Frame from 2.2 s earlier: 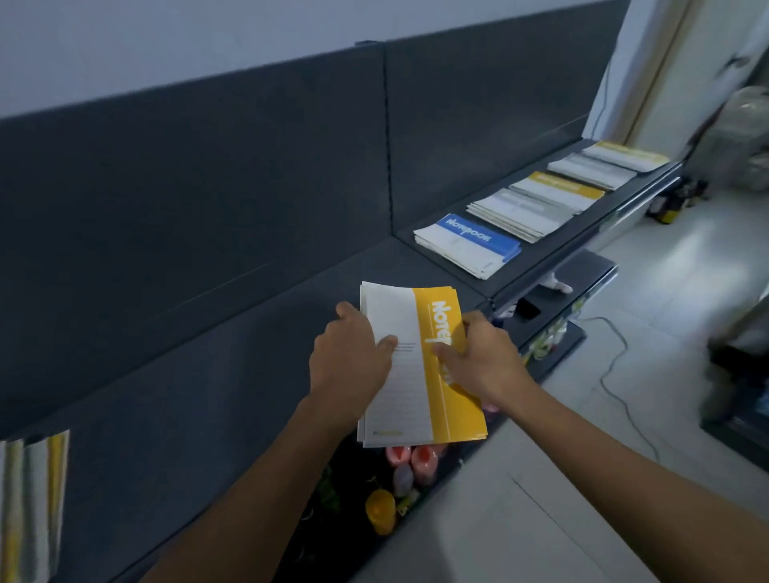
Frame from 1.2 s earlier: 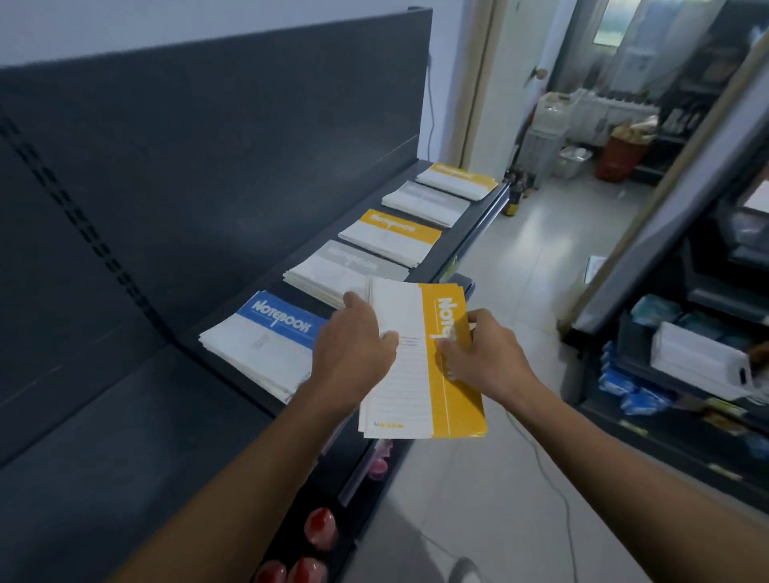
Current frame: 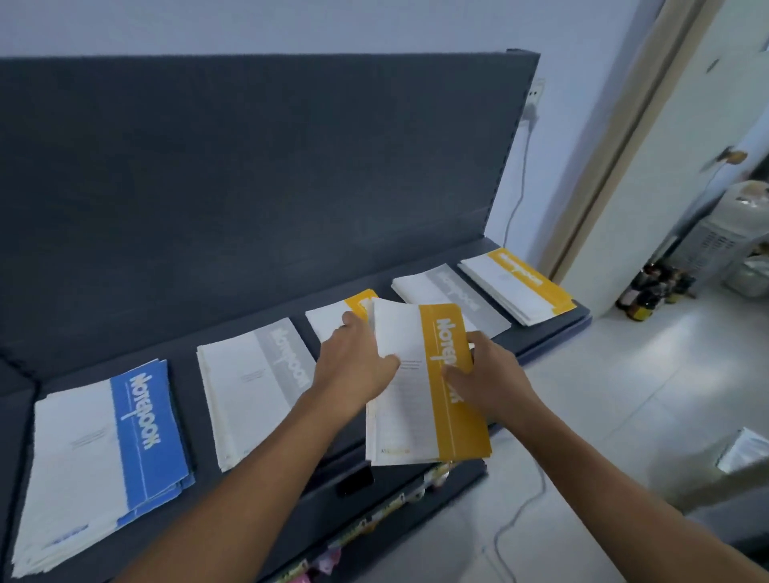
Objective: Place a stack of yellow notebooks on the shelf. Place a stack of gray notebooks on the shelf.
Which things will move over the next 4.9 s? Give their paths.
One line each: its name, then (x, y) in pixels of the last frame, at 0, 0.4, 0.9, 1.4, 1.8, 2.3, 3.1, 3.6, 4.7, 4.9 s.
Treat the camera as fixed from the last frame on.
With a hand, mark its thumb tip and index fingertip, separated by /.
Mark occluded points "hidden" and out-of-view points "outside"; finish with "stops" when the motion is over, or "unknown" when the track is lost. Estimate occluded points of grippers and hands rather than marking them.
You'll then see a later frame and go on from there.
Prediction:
stack of yellow notebooks: (423, 381) (386, 347) (373, 346) (374, 343) (370, 332) stops
left hand: (393, 353)/(359, 333) (353, 329)/(326, 320) (342, 333)/(326, 323) (332, 334)/(317, 328) (235, 368)/(221, 370) outside unknown
right hand: (446, 361)/(457, 342) (402, 321)/(406, 312) (392, 320)/(399, 307) (381, 308)/(379, 293) (271, 354)/(256, 341) outside unknown

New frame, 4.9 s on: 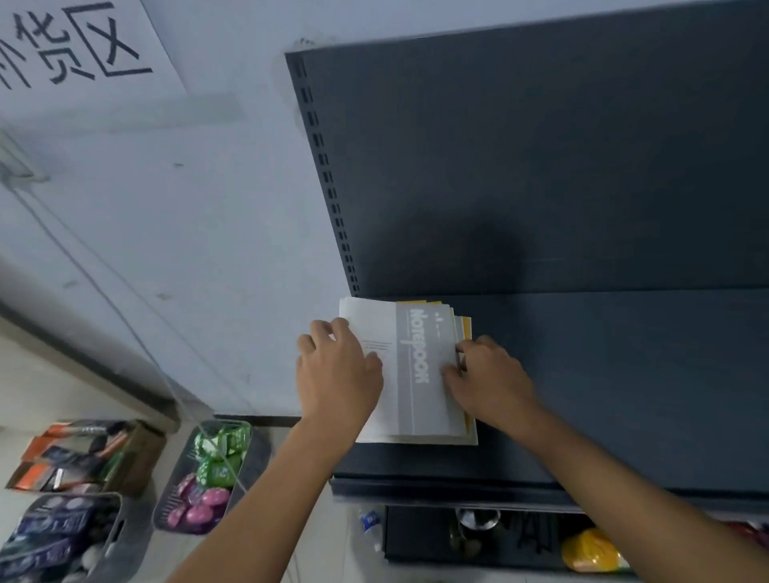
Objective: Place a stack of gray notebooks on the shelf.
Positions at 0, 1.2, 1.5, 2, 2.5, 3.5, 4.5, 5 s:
stack of gray notebooks: (399, 367) (372, 372) (374, 361) (412, 371) (531, 404) outside outside outside
left hand: (367, 348)/(344, 324) (336, 350)/(331, 340) (340, 339)/(335, 315) (382, 339)/(364, 296) (512, 362)/(478, 305) outside outside outside
right hand: (445, 362)/(460, 373) (410, 357)/(428, 374) (405, 343)/(428, 335) (442, 346)/(449, 330) (589, 386)/(592, 363) outside outside unknown

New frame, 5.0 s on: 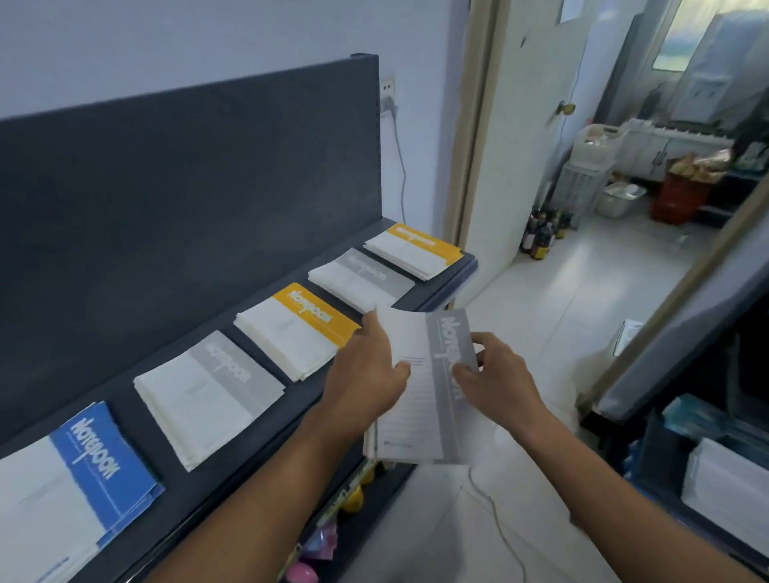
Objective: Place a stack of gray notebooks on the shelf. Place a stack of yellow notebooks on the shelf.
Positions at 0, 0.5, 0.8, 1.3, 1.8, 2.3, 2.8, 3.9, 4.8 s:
stack of gray notebooks: (421, 385) (410, 302) (387, 282) (371, 282) (363, 284) (364, 288) (343, 281) stops
left hand: (405, 355)/(373, 307) (387, 278)/(358, 250) (360, 266)/(339, 248) (348, 270)/(323, 258) (343, 273)/(317, 260) (339, 272)/(317, 267) (307, 264)/(281, 256) outside unknown
right hand: (460, 363)/(461, 335) (433, 280)/(426, 265) (404, 257)/(398, 245) (384, 254)/(381, 251) (373, 257)/(368, 241) (370, 252)/(366, 238) (329, 252)/(321, 237) outside unknown

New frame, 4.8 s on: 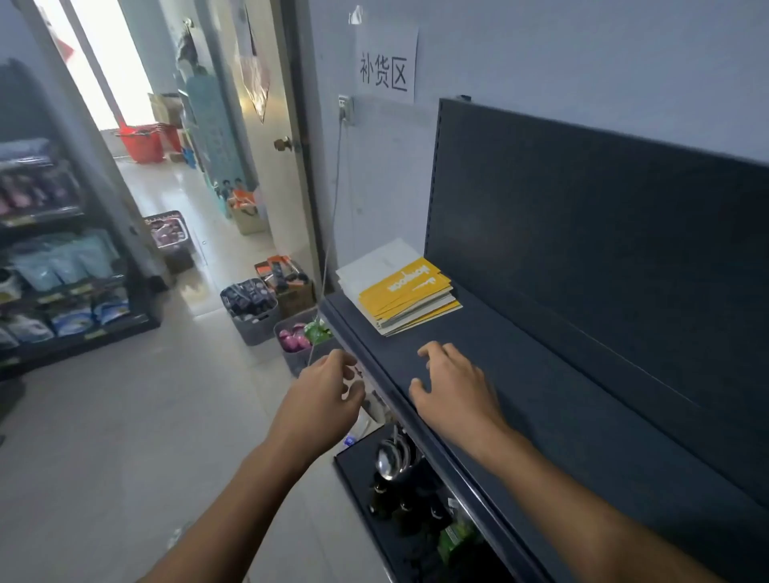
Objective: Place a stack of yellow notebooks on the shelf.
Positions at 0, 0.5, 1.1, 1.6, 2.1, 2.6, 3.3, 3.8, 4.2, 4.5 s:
stack of yellow notebooks: (390, 280) (390, 280) (390, 280) (391, 282) (383, 282) (382, 278) (391, 282) (425, 345) (498, 458) outside
left hand: (361, 376)/(357, 361) (345, 307)/(348, 298) (381, 263)/(388, 257) (384, 265)/(383, 250) (380, 269)/(386, 250) (377, 260)/(377, 258) (395, 259)/(390, 249) (433, 297)/(428, 297) (513, 399)/(517, 388) outside
right hand: (414, 372)/(419, 347) (389, 318)/(399, 307) (414, 289)/(425, 282) (407, 294)/(412, 304) (395, 280)/(400, 296) (400, 287)/(408, 294) (407, 287)/(416, 288) (445, 362)/(457, 364) (530, 485)/(558, 520) outside

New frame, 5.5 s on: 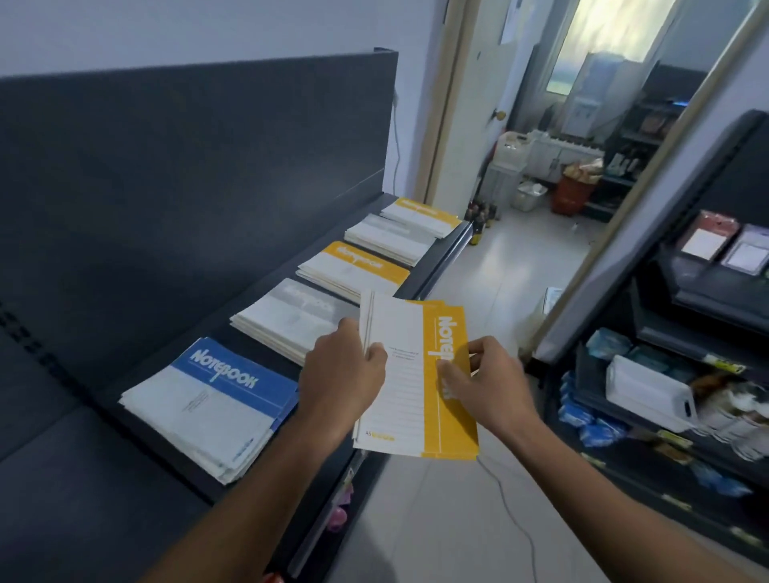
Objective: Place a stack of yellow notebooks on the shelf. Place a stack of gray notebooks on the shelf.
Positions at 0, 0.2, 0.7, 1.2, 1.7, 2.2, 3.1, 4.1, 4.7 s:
stack of yellow notebooks: (416, 377) (439, 340) (507, 273) (493, 226) (462, 208) (436, 205) (431, 213) hidden hidden
left hand: (376, 337)/(362, 339) (404, 307)/(395, 308) (483, 249)/(470, 246) (473, 208)/(461, 207) (442, 198)/(431, 197) (423, 200)/(414, 202) (415, 205)/(403, 211) (361, 315)/(348, 317) outside
right hand: (445, 358)/(462, 351) (463, 324)/(479, 319) (523, 261)/(531, 261) (507, 217)/(511, 214) (469, 198)/(468, 193) (438, 196)/(436, 192) (425, 200)/(419, 194) (366, 292)/(351, 294) (234, 543)/(204, 551)

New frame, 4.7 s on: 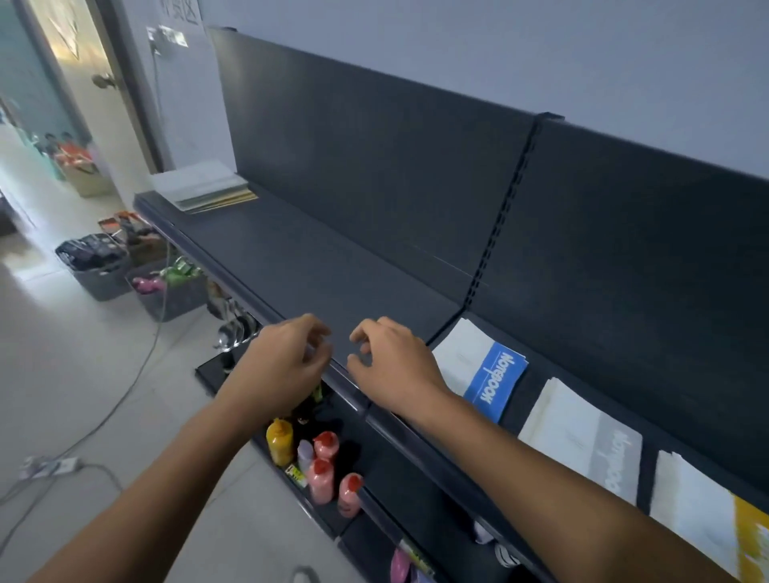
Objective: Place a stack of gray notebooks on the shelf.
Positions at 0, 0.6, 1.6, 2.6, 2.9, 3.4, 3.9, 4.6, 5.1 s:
stack of gray notebooks: (197, 183) (197, 183) (197, 183) (193, 179) (187, 177) (184, 177) (177, 173) (182, 168) (200, 185)
left hand: (330, 342)/(329, 332) (168, 242)/(173, 238) (144, 163)/(152, 165) (189, 165)/(189, 164) (184, 166)/(184, 167) (182, 163)/(183, 165) (171, 160)/(174, 161) (180, 151)/(184, 151) (206, 165)/(215, 165)
right hand: (350, 350)/(352, 338) (209, 250)/(211, 246) (185, 177)/(192, 174) (200, 180)/(208, 188) (191, 174)/(206, 185) (192, 178)/(195, 187) (187, 180)/(182, 181) (191, 164)/(206, 175) (208, 181)/(206, 187)

